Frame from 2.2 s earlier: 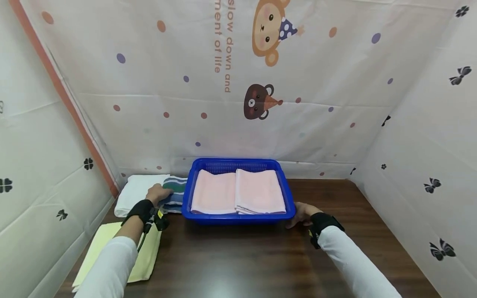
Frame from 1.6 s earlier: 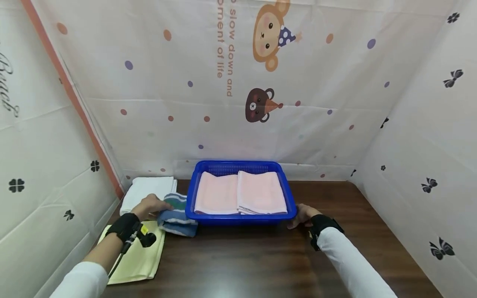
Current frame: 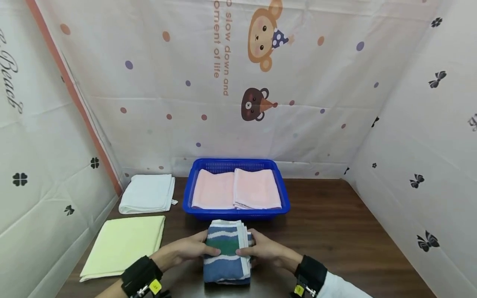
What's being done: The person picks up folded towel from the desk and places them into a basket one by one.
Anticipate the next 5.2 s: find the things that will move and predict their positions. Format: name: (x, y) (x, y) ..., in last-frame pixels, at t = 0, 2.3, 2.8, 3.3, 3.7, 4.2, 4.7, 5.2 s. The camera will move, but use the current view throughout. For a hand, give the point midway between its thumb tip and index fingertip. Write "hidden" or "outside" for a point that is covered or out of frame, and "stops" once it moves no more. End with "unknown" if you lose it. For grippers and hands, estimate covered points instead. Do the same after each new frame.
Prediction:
blue and green striped towel: (227, 252) (214, 189) stops
yellow folded towel: (124, 246) (124, 246) (152, 252) (171, 257) (220, 250) (238, 253) (238, 258) (244, 249)
right hand: (241, 244) (249, 167) (299, 208) (291, 224) (288, 228) (260, 252) (259, 245) (267, 233)

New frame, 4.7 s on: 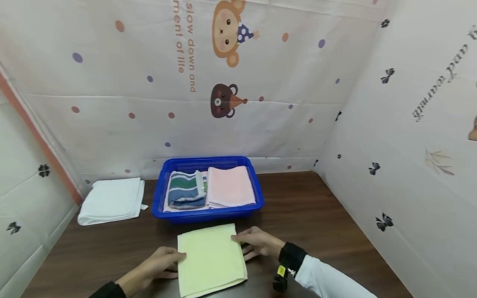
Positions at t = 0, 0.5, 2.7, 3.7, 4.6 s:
yellow folded towel: (212, 260) (216, 250) (222, 183) stops
white folded towel: (112, 200) (112, 200) (117, 199) hidden (158, 267)
left hand: (186, 259) (190, 243) (95, 201) unknown
right hand: (234, 243) (241, 231) (272, 201) (271, 210) (254, 242)

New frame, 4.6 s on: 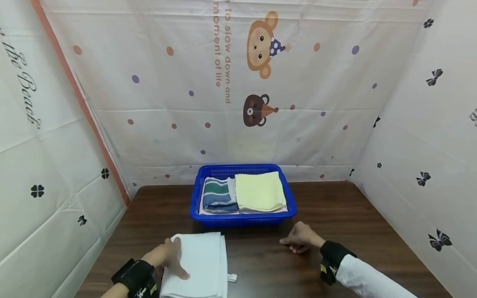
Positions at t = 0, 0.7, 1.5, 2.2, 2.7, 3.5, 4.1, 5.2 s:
white folded towel: (197, 265) (242, 267) (234, 224) (225, 190) stops
right hand: (287, 247) (260, 267) (256, 219) (242, 189) (244, 194) (299, 179) (311, 176) unknown

